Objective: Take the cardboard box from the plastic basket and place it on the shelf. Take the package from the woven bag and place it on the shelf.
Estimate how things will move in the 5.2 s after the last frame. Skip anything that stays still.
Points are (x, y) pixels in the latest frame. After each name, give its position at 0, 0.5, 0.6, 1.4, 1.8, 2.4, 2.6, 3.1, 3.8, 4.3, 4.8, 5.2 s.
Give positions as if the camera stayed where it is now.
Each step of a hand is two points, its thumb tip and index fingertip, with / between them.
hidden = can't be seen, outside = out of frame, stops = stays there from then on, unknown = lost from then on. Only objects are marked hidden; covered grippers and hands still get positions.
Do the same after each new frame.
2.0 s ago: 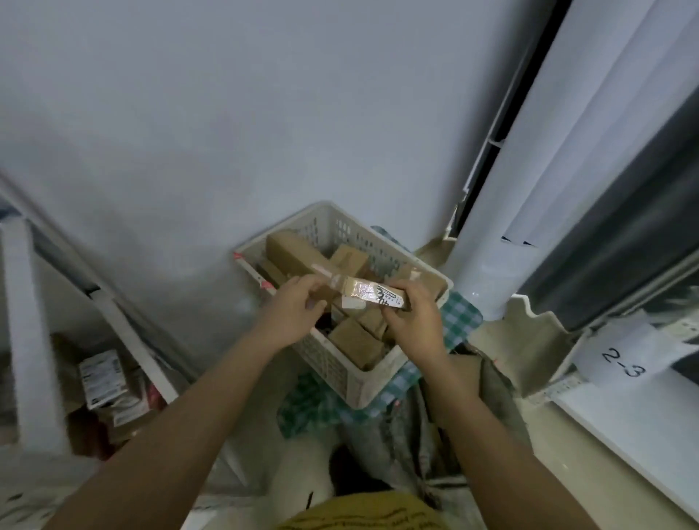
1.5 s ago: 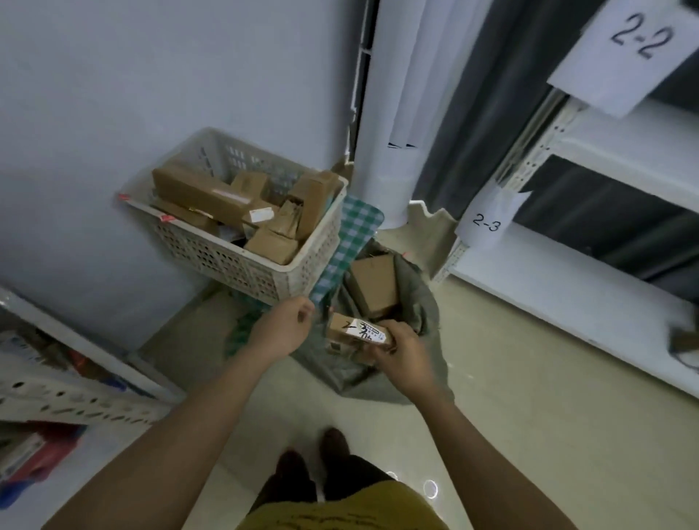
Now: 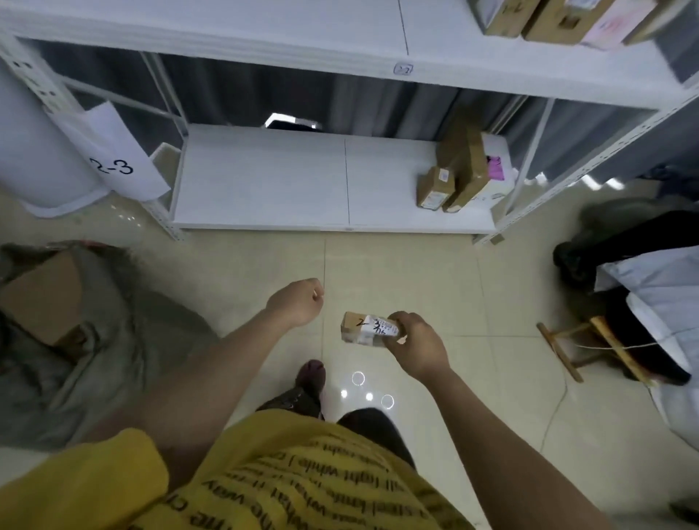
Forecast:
small flat cardboard box: (369, 329) (457, 263) (467, 256) (441, 240) (412, 229) (398, 208) (400, 209) (402, 206) (403, 191) (401, 191) (401, 191) hidden
left hand: (318, 294)/(321, 293) (412, 245)/(410, 247) (426, 252)/(423, 253) (417, 255)/(412, 253) (401, 251)/(396, 248) (395, 230)/(396, 218) (400, 231)/(400, 217) (405, 219)/(403, 211) (404, 206)/(402, 195) (359, 232)/(356, 232) (313, 283)/(305, 284) (228, 373)/(219, 377)
right hand: (386, 336)/(389, 322) (478, 263)/(474, 253) (489, 255)/(483, 246) (451, 234)/(448, 230) (423, 228)/(419, 222) (406, 228)/(404, 218) (409, 233)/(403, 217) (428, 223)/(425, 220) (427, 219)/(423, 217) (378, 234)/(374, 236) (342, 254)/(342, 258) (255, 309)/(257, 314)

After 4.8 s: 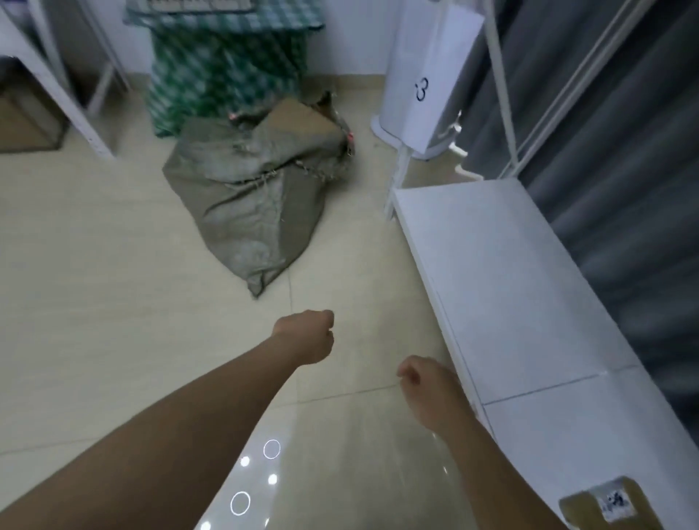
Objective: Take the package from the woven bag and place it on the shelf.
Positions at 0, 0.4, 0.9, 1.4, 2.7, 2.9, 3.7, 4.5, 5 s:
gray-green woven bag: (260, 191) (260, 191) (260, 191) (260, 191) (272, 197) (267, 185) (258, 200) (253, 202) (256, 216)
left hand: (330, 324)/(330, 318) (104, 167)/(117, 174) (95, 115)/(107, 126) (142, 89)/(156, 101) (209, 126)/(213, 130) (188, 114)/(198, 115) (154, 116)/(155, 125) (189, 115)/(193, 110) (175, 134)/(168, 148)
right hand: (405, 374)/(397, 376) (226, 191)/(221, 201) (177, 135)/(183, 154) (200, 112)/(200, 123) (228, 155)/(251, 157) (184, 118)/(211, 116) (178, 144)/(205, 143) (176, 110)/(201, 128) (252, 159)/(257, 167)

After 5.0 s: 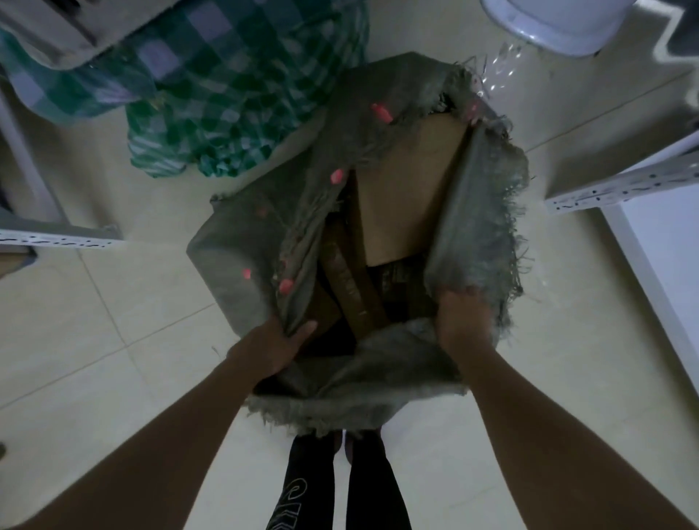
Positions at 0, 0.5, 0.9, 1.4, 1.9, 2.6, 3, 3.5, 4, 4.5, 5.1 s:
gray-green woven bag: (366, 257) (372, 267) (370, 267) (362, 274) (351, 272) (356, 316) (365, 326) (373, 315) (369, 288) (362, 298) (368, 303)
large plain cardboard box: (406, 191) (403, 216) (396, 206) (388, 286) stops
left hand: (316, 322)/(288, 315) (275, 367)/(269, 363) (290, 366)/(279, 362) (317, 283)/(253, 210) (336, 201)/(343, 170) (336, 272)/(292, 155) (389, 268)/(379, 211) (358, 231)/(346, 219) (278, 241)/(276, 241) (311, 229)/(306, 211) (313, 224)/(304, 195)
right hand: (451, 304)/(448, 298) (370, 243)/(416, 204) (348, 225)/(321, 181) (298, 208)/(296, 193) (312, 236)/(311, 179) (405, 173)/(395, 177) (405, 194)/(395, 189) (427, 178)/(440, 154) (394, 218)/(428, 167) (390, 223)/(401, 209) (446, 194)/(461, 178)

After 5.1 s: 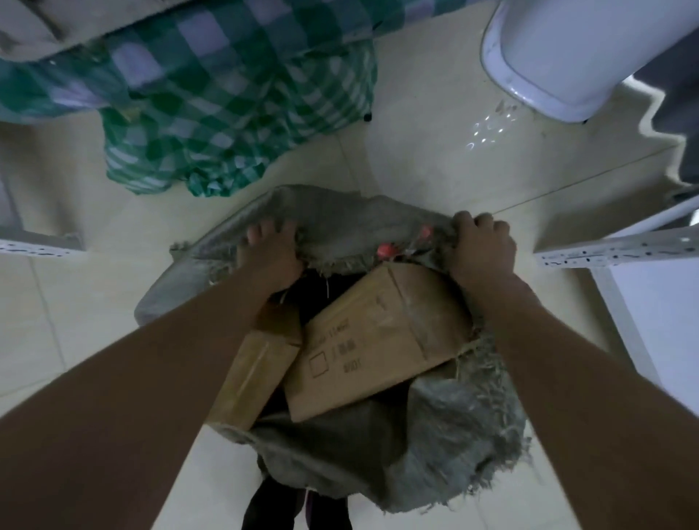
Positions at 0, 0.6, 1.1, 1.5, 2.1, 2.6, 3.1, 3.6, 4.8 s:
gray-green woven bag: (349, 350) (342, 311) stops
cardboard package with white label marked 2-3: (253, 372) (251, 336) (238, 332) (246, 334) (239, 404) (224, 424) outside outside hidden
large plain cardboard box: (371, 339) (356, 295) (366, 279) stops
left hand: (298, 259)/(291, 226) (276, 290)/(207, 237) (224, 339)/(207, 328) (205, 351)/(218, 355) (185, 385)/(221, 397) (167, 444)/(176, 378) outside outside unknown
right hand: (443, 243)/(459, 227) (352, 292)/(348, 239) (235, 312)/(277, 265) (214, 308)/(298, 269) (250, 400)/(319, 309) (378, 372)/(374, 358) outside outside unknown

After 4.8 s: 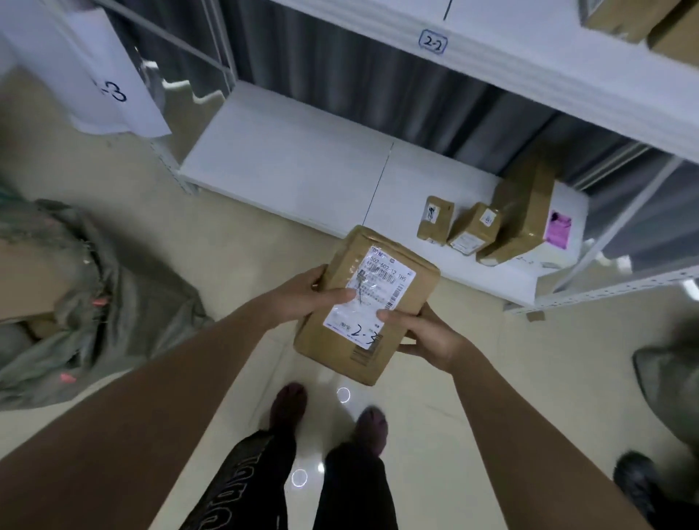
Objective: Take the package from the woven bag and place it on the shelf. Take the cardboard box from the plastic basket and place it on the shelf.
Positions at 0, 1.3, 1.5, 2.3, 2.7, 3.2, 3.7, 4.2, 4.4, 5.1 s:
cardboard package with white label marked 2-3: (367, 305) (399, 231) (398, 228) (409, 201) (409, 197) (409, 197) hidden hidden hidden hidden
left hand: (359, 296)/(353, 278) (376, 249)/(370, 231) (371, 245)/(364, 227) (375, 230)/(371, 214) (351, 240)/(349, 227) (260, 204)/(251, 193) outside outside unknown
right hand: (374, 316)/(384, 295) (388, 245)/(425, 237) (386, 241)/(418, 238) (400, 213)/(427, 212) (375, 243)/(382, 235) (283, 188)/(278, 182) outside outside outside outside

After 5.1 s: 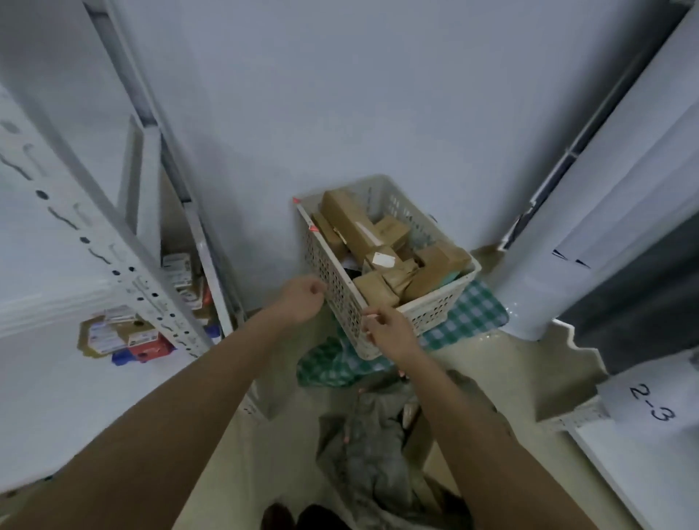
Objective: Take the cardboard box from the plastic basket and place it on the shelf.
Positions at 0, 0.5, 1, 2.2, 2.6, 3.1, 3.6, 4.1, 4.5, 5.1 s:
long narrow cardboard box: (355, 227) (355, 227) (355, 227) (353, 220) (350, 221) (348, 216) (359, 178) (364, 167) (363, 149) (357, 167)
left hand: (319, 288)/(327, 289) (322, 227)/(329, 226) (332, 216)/(337, 219) (368, 232)/(386, 224) (355, 237)/(376, 227) (343, 238)/(369, 221) (361, 182)/(349, 153) (355, 117)/(352, 120) (355, 107)/(341, 108) (342, 97)/(326, 101)
right hand: (366, 319)/(362, 314) (367, 245)/(364, 239) (364, 256)/(399, 238) (370, 257)/(401, 235) (371, 258)/(401, 239) (370, 260)/(400, 240) (366, 218)/(397, 197) (356, 180)/(373, 173) (363, 184)/(394, 159) (348, 172)/(357, 174)

